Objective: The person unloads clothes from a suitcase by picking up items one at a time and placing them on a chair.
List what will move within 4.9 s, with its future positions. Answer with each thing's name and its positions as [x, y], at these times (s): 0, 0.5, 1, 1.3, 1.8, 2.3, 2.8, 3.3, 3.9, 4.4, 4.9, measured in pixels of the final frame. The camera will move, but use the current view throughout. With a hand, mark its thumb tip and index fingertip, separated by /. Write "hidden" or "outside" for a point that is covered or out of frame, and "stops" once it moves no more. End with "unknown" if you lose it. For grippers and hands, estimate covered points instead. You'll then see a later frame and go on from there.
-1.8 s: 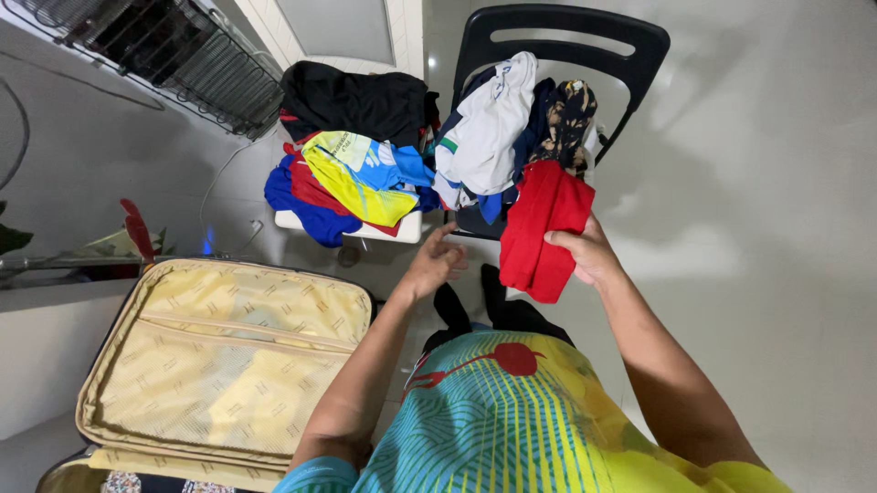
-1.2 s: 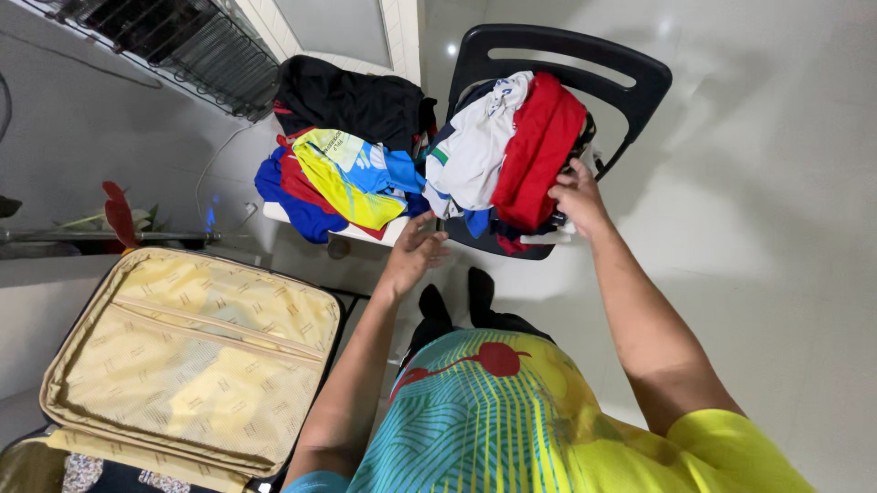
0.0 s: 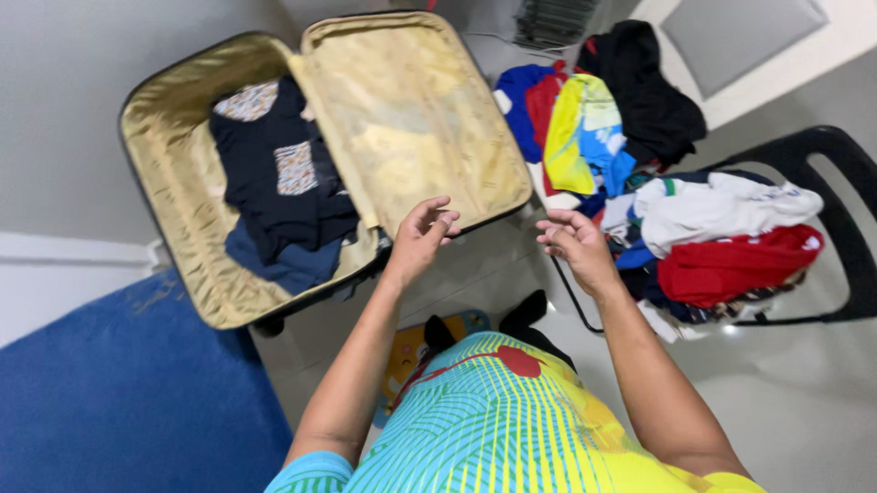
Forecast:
black shirt with patterned pocket: [278, 167] [278, 167] [278, 167] [221, 178] [226, 174] [240, 166] [225, 164] [262, 231] [248, 246] [211, 237] [207, 177]
left hand: [447, 216]/[447, 200] [242, 264]/[244, 250] [201, 240]/[202, 236] [206, 227]/[187, 231] [209, 219]/[196, 224] [224, 216]/[226, 223] [203, 216]/[207, 224] [217, 237]/[222, 260] [209, 232]/[203, 228] [102, 213]/[96, 209] [65, 188]/[60, 185]
right hand: [552, 230]/[549, 214] [344, 237]/[342, 227] [244, 229]/[240, 222] [236, 221]/[233, 218] [237, 216]/[235, 213] [245, 222]/[247, 219] [252, 218]/[255, 214] [260, 204]/[290, 184] [219, 212]/[218, 188] [220, 208]/[236, 185] [190, 52]/[209, 51]

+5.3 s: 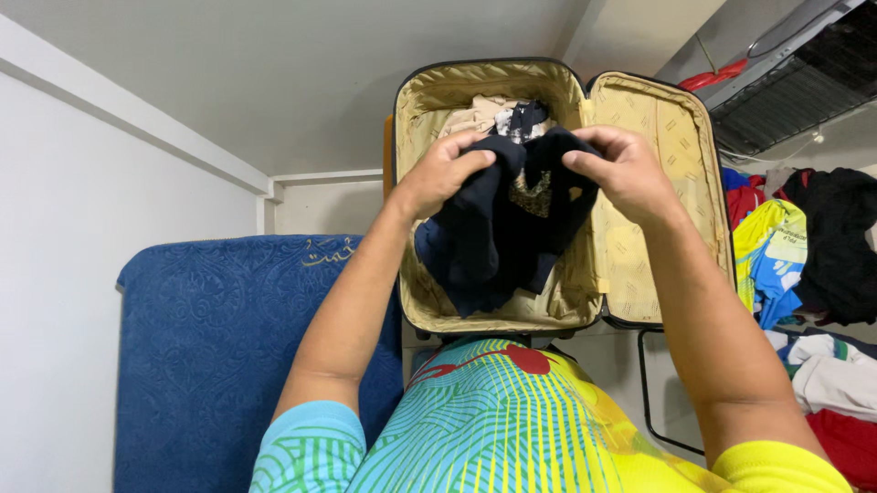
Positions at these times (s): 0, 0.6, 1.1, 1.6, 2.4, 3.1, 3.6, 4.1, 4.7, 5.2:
black shirt with patterned pocket: [510, 212] [510, 175] [507, 199] [609, 245] [760, 402] [746, 462] [785, 468] [841, 428] [876, 431] [876, 431]
left hand: [492, 158]/[504, 155] [493, 120]/[495, 104] [383, 158]/[375, 149] [597, 305]/[614, 177] outside outside outside outside outside [828, 358]/[824, 352]
right hand: [570, 154]/[564, 146] [509, 197]/[499, 176] [595, 205]/[591, 148] [652, 267]/[638, 168] outside outside outside outside outside outside

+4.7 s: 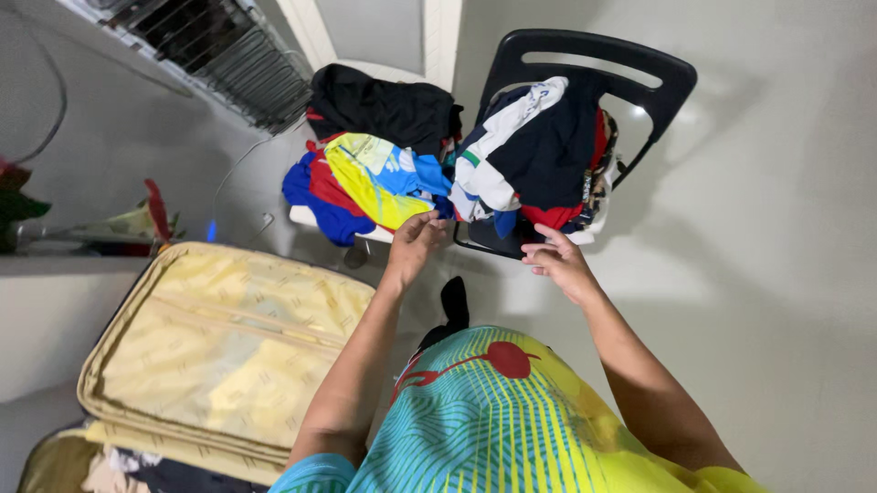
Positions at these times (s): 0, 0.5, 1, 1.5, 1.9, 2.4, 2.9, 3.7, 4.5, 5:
black and white tie-dye shirt: [178, 475] [178, 475] [178, 475] [178, 475] [120, 457] outside outside outside outside outside
left hand: [433, 222]/[438, 214] [336, 320]/[341, 307] outside/[187, 486] outside outside outside outside outside outside outside
right hand: [533, 254]/[537, 225] [441, 295]/[434, 269] [275, 409]/[267, 390] outside outside outside outside outside outside outside/[33, 491]

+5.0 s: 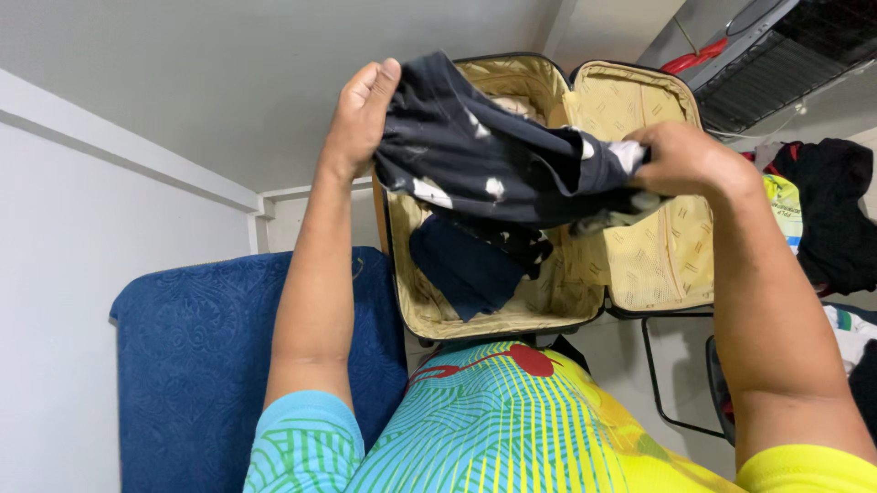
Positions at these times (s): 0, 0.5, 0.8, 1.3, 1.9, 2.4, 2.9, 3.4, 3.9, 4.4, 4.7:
black and white tie-dye shirt: [500, 162] [516, 154] [522, 164] [518, 161] [516, 196] [649, 259] [775, 330] [864, 445] [846, 462] [827, 433] [861, 455]
left hand: [394, 69]/[404, 83] [434, 129]/[422, 116] [480, 124]/[473, 112] [515, 122]/[518, 102] [403, 141]/[401, 140] [632, 300]/[670, 161] outside outside outside outside outside
right hand: [628, 198]/[624, 176] [626, 147]/[629, 135] [589, 125]/[600, 128] [531, 192]/[514, 149] [612, 208]/[595, 135] [748, 270]/[752, 152] [856, 408]/outside outside outside outside outside

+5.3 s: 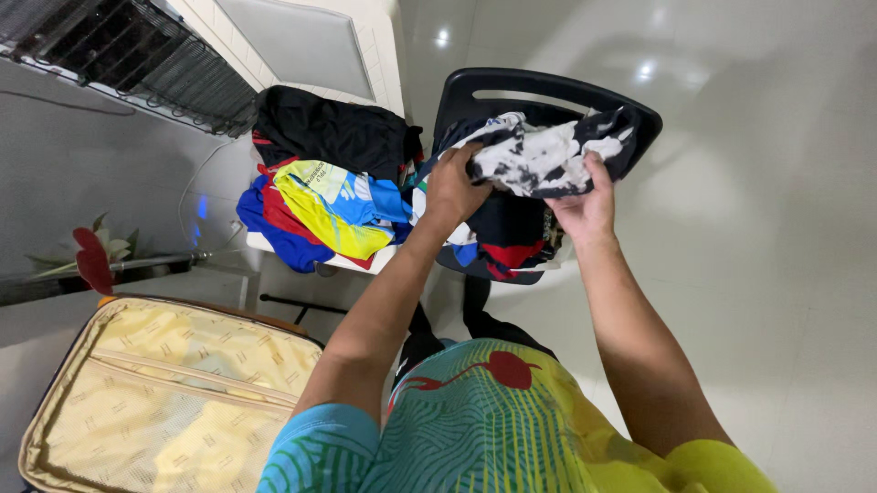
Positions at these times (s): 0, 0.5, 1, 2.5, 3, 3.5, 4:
black and white tie-dye shirt: [551, 155] [522, 150] [533, 114] [533, 114] hidden hidden hidden
navy blue garment: outside outside outside outside outside outside [241, 488]
left hand: [487, 186]/[478, 147] [478, 197]/[481, 159] [444, 234]/[431, 215] outside outside outside outside
right hand: [587, 156]/[571, 146] [547, 204]/[555, 160] [543, 222]/[552, 178] outside outside outside outside

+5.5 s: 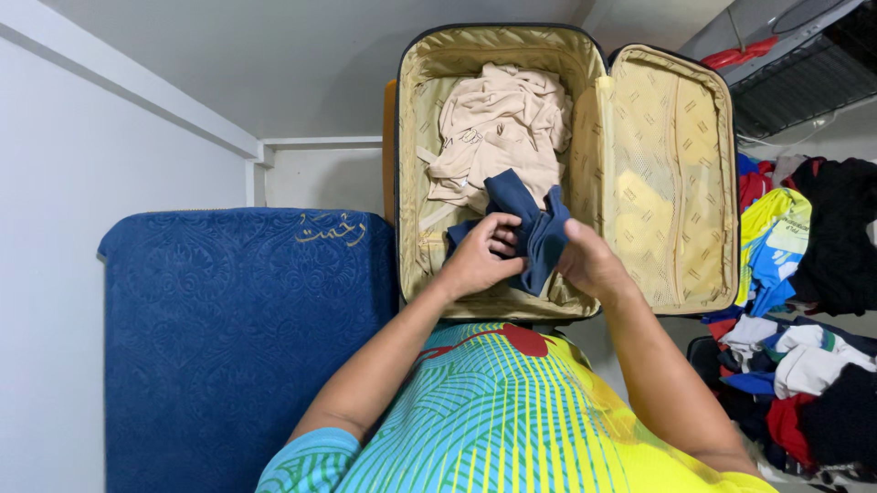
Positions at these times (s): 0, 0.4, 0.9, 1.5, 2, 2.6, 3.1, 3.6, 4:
navy blue garment: [523, 230] [516, 232] [520, 239] [528, 226] [512, 232] [518, 220] [549, 194] [545, 189] [555, 182]
left hand: [526, 266]/[519, 226] [529, 274]/[520, 232] [523, 249]/[522, 242] [480, 234]/[462, 213] [467, 213]/[456, 190] [446, 175]/[442, 173] [428, 167]/[424, 151] [456, 206]/[457, 180] [558, 198]/[551, 122]
right hand: [567, 224]/[536, 216] [541, 263]/[526, 255] [534, 255]/[530, 270] [608, 216]/[604, 209] [558, 255]/[559, 231] [588, 233]/[588, 216] [655, 160]/[650, 143] [606, 166]/[597, 142] [586, 171]/[568, 119]

